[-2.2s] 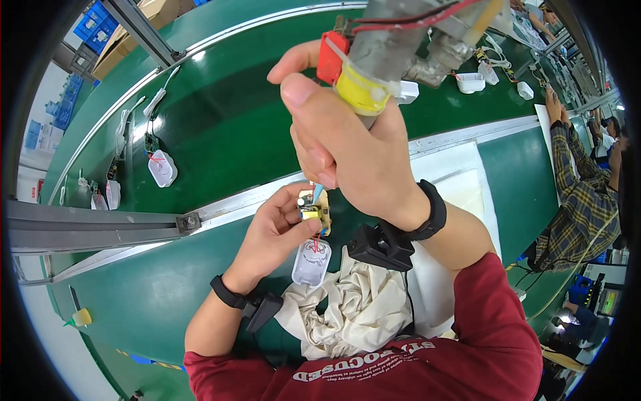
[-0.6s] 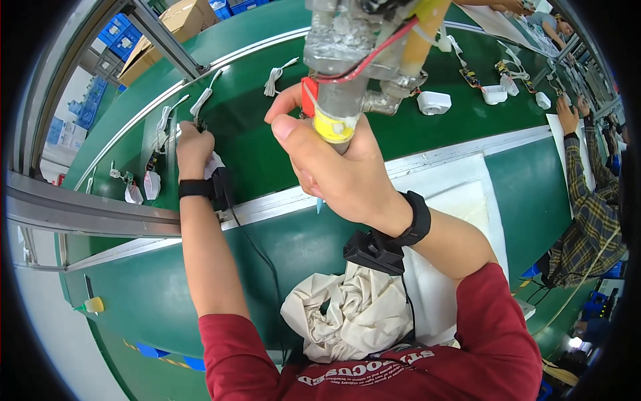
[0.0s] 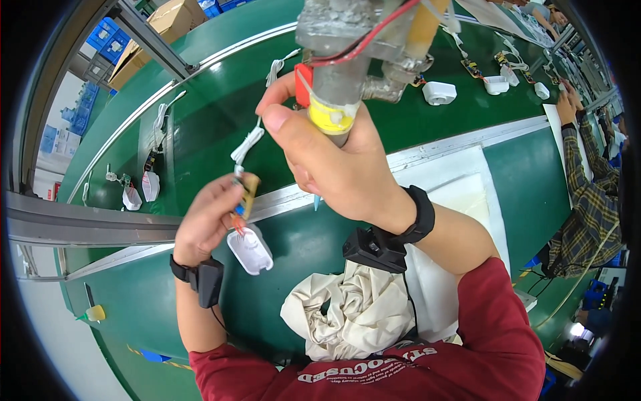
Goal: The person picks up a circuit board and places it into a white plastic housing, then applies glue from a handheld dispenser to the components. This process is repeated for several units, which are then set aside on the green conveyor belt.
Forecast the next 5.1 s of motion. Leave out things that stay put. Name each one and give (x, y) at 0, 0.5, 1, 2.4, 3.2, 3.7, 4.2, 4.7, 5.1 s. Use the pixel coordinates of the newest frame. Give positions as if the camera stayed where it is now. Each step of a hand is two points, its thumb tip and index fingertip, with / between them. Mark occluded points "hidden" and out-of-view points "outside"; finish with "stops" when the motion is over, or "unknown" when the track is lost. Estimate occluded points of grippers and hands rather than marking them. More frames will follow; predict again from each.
glue dispenser with red trigger and yellow tape: (334, 106) (325, 112) (305, 132) (233, 147) (196, 172) (186, 170) (174, 174) (173, 192) (168, 203)
circuit board with white housing and cable: (245, 195) (307, 222) (292, 227) (244, 230) (210, 176) stops
circuit board with white housing and cable: (150, 160) (150, 160) (150, 160) (150, 160) (146, 147) (141, 170) (201, 256) (209, 261) (199, 264)
left hand: (236, 182)/(250, 177) (317, 234)/(317, 211) (308, 241)/(305, 217) (263, 237)/(261, 209) (167, 137)/(157, 134) (143, 157)/(157, 149) (212, 254)/(219, 234) (232, 268)/(233, 238) (226, 273)/(226, 241)
right hand: (274, 116)/(267, 113) (262, 124)/(261, 124) (248, 147)/(260, 144) (180, 161)/(188, 165) (153, 184)/(159, 177) (149, 184)/(152, 180) (139, 185)/(146, 183) (144, 198)/(152, 191) (144, 210)/(152, 208)

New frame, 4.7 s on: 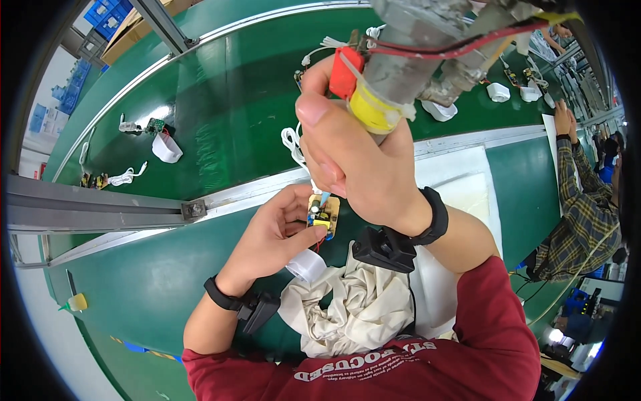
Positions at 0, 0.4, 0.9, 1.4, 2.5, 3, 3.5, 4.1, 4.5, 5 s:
glue dispenser with red trigger and yellow tape: (381, 103) (362, 116) (332, 126) (294, 136) (246, 130) (207, 151) (193, 149) (192, 128) (183, 143) (169, 157)
circuit board with white housing and cable: (322, 216) (311, 220) (297, 230) (287, 237) (224, 99) (227, 57) stops
circuit board with white housing and cable: (155, 126) (155, 126) (155, 126) (155, 126) (155, 126) (160, 120) (144, 131) (209, 223) (208, 234) (194, 242)
left hand: (324, 230)/(325, 195) (320, 236)/(319, 197) (307, 242)/(308, 205) (296, 250)/(297, 209) (250, 111)/(239, 84) (178, 115)/(164, 109) (136, 133)/(142, 123) (219, 230)/(226, 205) (230, 245)/(233, 212) (224, 251)/(228, 217)
right hand: (308, 103)/(308, 100) (288, 124)/(299, 125) (259, 140)/(281, 145) (229, 147)/(235, 144) (179, 142)/(181, 134) (148, 167)/(154, 155) (140, 167)/(144, 157) (144, 139)/(152, 137) (143, 152)/(155, 153) (135, 167)/(149, 167)

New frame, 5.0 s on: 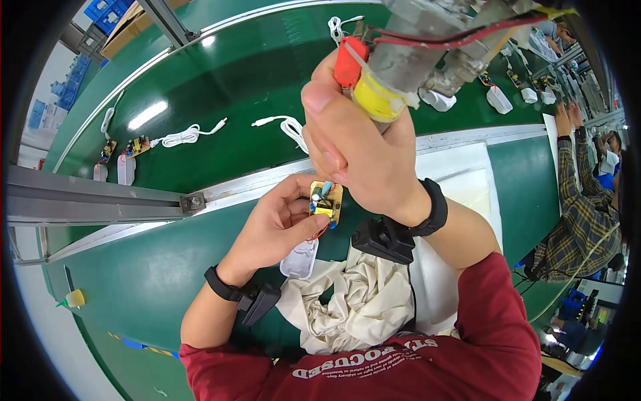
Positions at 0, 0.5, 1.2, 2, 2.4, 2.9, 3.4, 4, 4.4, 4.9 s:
glue dispenser with red trigger and yellow tape: (383, 92) (362, 88) (313, 96) (227, 131) (200, 138) (181, 139) (164, 135) (151, 170) (146, 172) (138, 172)
circuit board with white housing and cable: (325, 202) (311, 208) (273, 210) (214, 57) stops
circuit board with white housing and cable: (138, 146) (138, 146) (138, 146) (138, 146) (132, 149) (141, 143) (185, 236) (174, 242) (162, 241) (150, 244)
left hand: (325, 219)/(329, 182) (314, 225)/(319, 190) (277, 226)/(287, 187) (181, 107)/(179, 92) (149, 140)/(148, 130) (161, 138)/(155, 127) (207, 239)/(215, 221) (212, 249)/(223, 219) (210, 247)/(219, 221) (203, 247)/(213, 224)
right hand: (313, 93)/(323, 99) (293, 90)/(299, 100) (228, 110)/(230, 122) (167, 142)/(165, 131) (146, 152)/(150, 144) (135, 153)/(138, 150) (123, 152)/(129, 147) (125, 176)/(135, 172) (124, 177)/(136, 176) (118, 176)/(129, 176)

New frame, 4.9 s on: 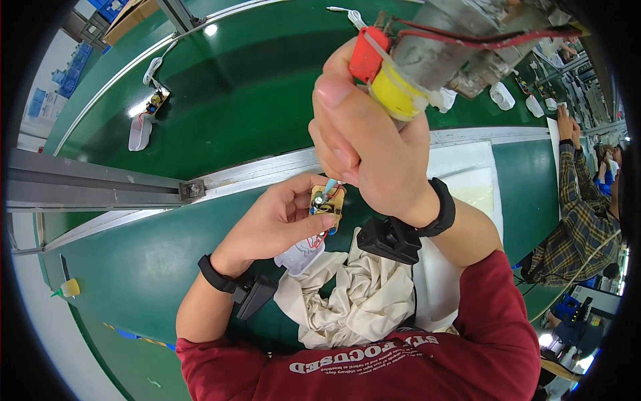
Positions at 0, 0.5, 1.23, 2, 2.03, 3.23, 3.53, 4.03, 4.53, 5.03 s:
glue dispenser with red trigger and yellow tape: (403, 86) (386, 68) (290, 94) (246, 106) (250, 104) (232, 104) (222, 115) (218, 114) (206, 120) (178, 126)
circuit board with white housing and cable: (327, 205) (294, 219) (231, 81) stops
circuit board with white housing and cable: (156, 101) (156, 101) (156, 101) (169, 85) (170, 87) (236, 205) (230, 204) (228, 204) (226, 204) (169, 116)
left hand: (335, 218)/(340, 192) (303, 225)/(316, 200) (255, 76)/(240, 62) (182, 90)/(177, 81) (182, 94)/(180, 85) (248, 220)/(251, 180) (244, 220)/(247, 181) (240, 217)/(245, 181) (236, 218)/(240, 181) (187, 135)/(190, 110)
right hand: (329, 80)/(332, 91) (296, 71)/(291, 77) (215, 99)/(211, 86) (180, 117)/(184, 106) (181, 116)/(185, 105) (182, 115)/(196, 120) (178, 127)/(192, 130) (177, 123)/(189, 128) (167, 128)/(170, 124) (142, 139)/(145, 127)

